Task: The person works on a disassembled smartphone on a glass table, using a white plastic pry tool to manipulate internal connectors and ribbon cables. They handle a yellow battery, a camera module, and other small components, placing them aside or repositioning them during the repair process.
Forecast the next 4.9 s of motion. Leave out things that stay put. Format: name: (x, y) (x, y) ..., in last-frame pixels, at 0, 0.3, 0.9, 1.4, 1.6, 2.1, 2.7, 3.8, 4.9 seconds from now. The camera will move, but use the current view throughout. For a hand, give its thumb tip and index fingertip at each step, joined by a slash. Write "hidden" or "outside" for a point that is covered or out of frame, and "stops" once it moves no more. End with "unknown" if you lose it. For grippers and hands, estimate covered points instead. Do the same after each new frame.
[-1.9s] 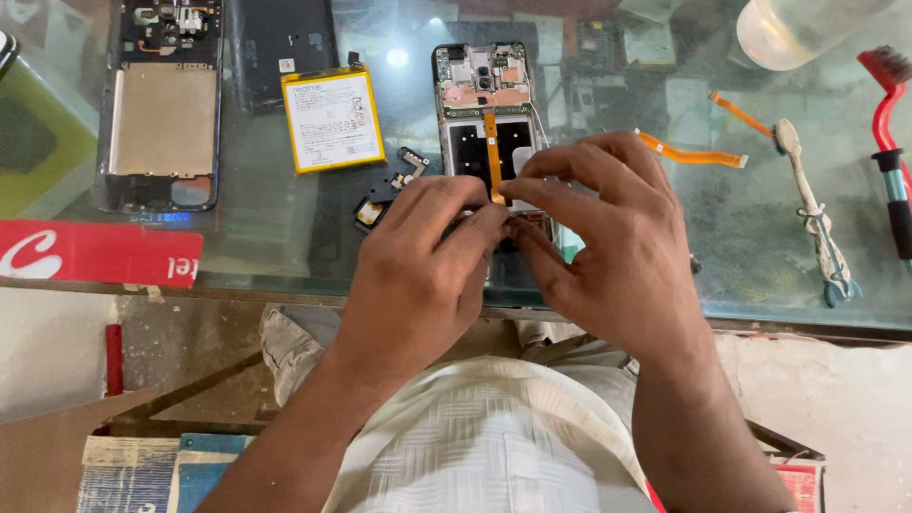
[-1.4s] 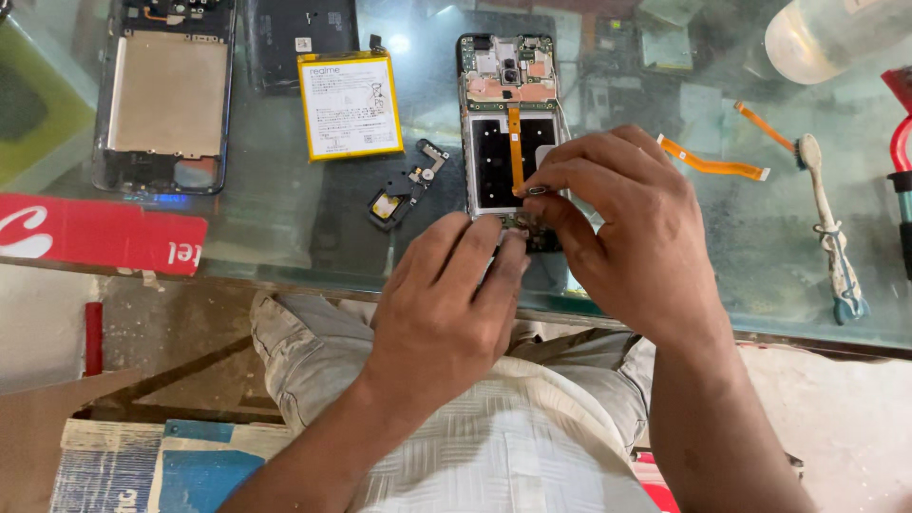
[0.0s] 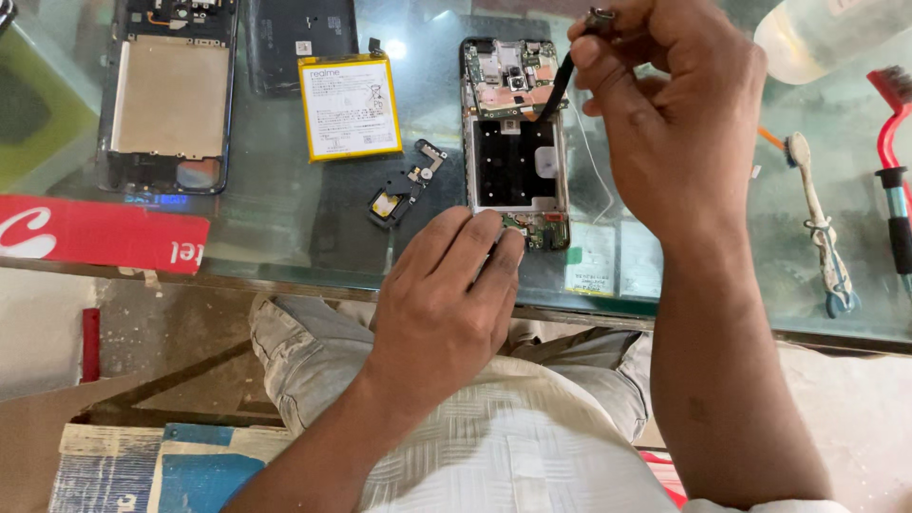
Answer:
yellow-edged phone battery: (351, 108) (351, 108) (351, 108) (351, 108) (351, 108) (351, 108) (351, 108) (390, 87) (601, 195)
left hand: (510, 270)/(512, 234) (514, 265)/(515, 235) (493, 253)/(500, 235) (489, 268)/(484, 235) (486, 264)/(484, 237) (486, 270)/(495, 234) (488, 277)/(497, 230) (426, 96)/outside (524, 143)/(531, 71)
right hand: (594, 30)/(594, 39) (567, 44)/(576, 45) (586, 110)/(625, 47) (625, 251)/(617, 229) (609, 264)/(593, 235) (563, 259)/(559, 231) (558, 261)/(558, 239) (567, 263)/(576, 225) (616, 252)/(668, 192)

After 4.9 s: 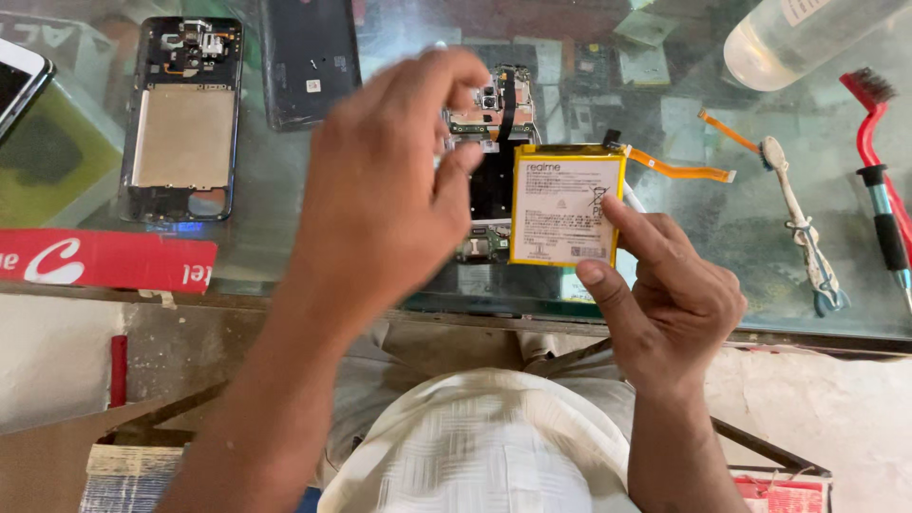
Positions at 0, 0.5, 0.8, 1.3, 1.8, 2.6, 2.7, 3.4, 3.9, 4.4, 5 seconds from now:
yellow-edged phone battery: (566, 207) (607, 183) (604, 183) (597, 184) (599, 186) (533, 188) (519, 188) (515, 190) (574, 208) (555, 223) (562, 185)
orange and black charging-port flex cable: (509, 107) (511, 102) (506, 101) (499, 102) (515, 104) (521, 106) (524, 104) (526, 108) stops
left hand: (482, 162)/(481, 99) (471, 140)/(482, 68) (464, 122)/(472, 83) (460, 109)/(471, 75) (469, 119)/(493, 102) (466, 107)/(505, 89) (465, 109)/(503, 97) (483, 110)/(505, 94) (461, 106)/(513, 79) stops
right hand: (580, 258)/(623, 200) (615, 230)/(667, 185) (613, 228)/(662, 181) (611, 229)/(657, 185) (613, 230)/(660, 183) (558, 235)/(572, 168) (547, 233)/(558, 164) (546, 236)/(550, 187) (609, 228)/(659, 198) (539, 282)/(543, 308) (597, 222)/(629, 206)

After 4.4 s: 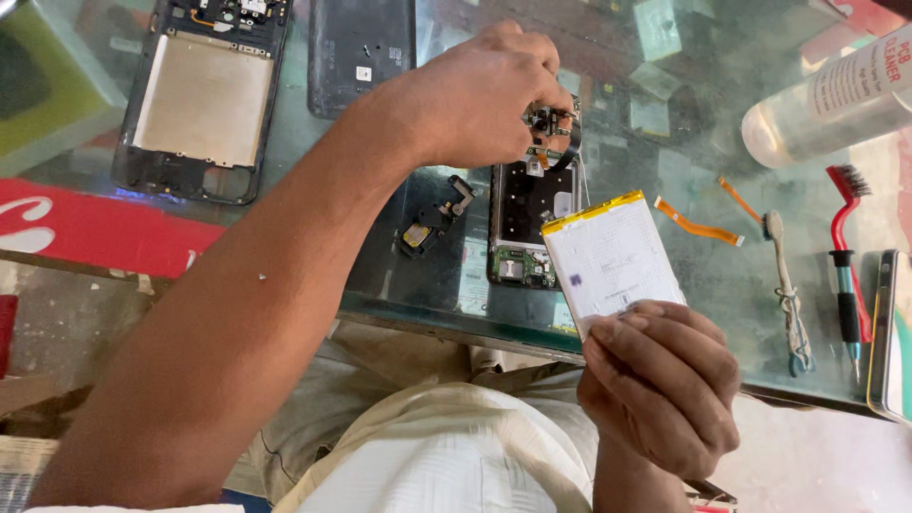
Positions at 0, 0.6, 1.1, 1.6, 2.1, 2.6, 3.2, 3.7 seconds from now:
yellow-edged phone battery: (616, 266) (615, 228) (560, 243) (553, 219) (544, 203) (540, 207) stops
left hand: (506, 122)/(563, 108) (508, 124)/(563, 109) (509, 123)/(558, 115) (514, 128)/(564, 117) (506, 132)/(562, 116) (503, 132)/(559, 119) (501, 148)/(559, 122) (502, 168)/(557, 123)
right hand: (591, 321)/(593, 347) (646, 270)/(680, 262) (584, 292)/(608, 257) (571, 263)/(594, 238) (554, 249)/(573, 225) (547, 256)/(562, 223) (568, 268)/(562, 229) (573, 266)/(565, 237)

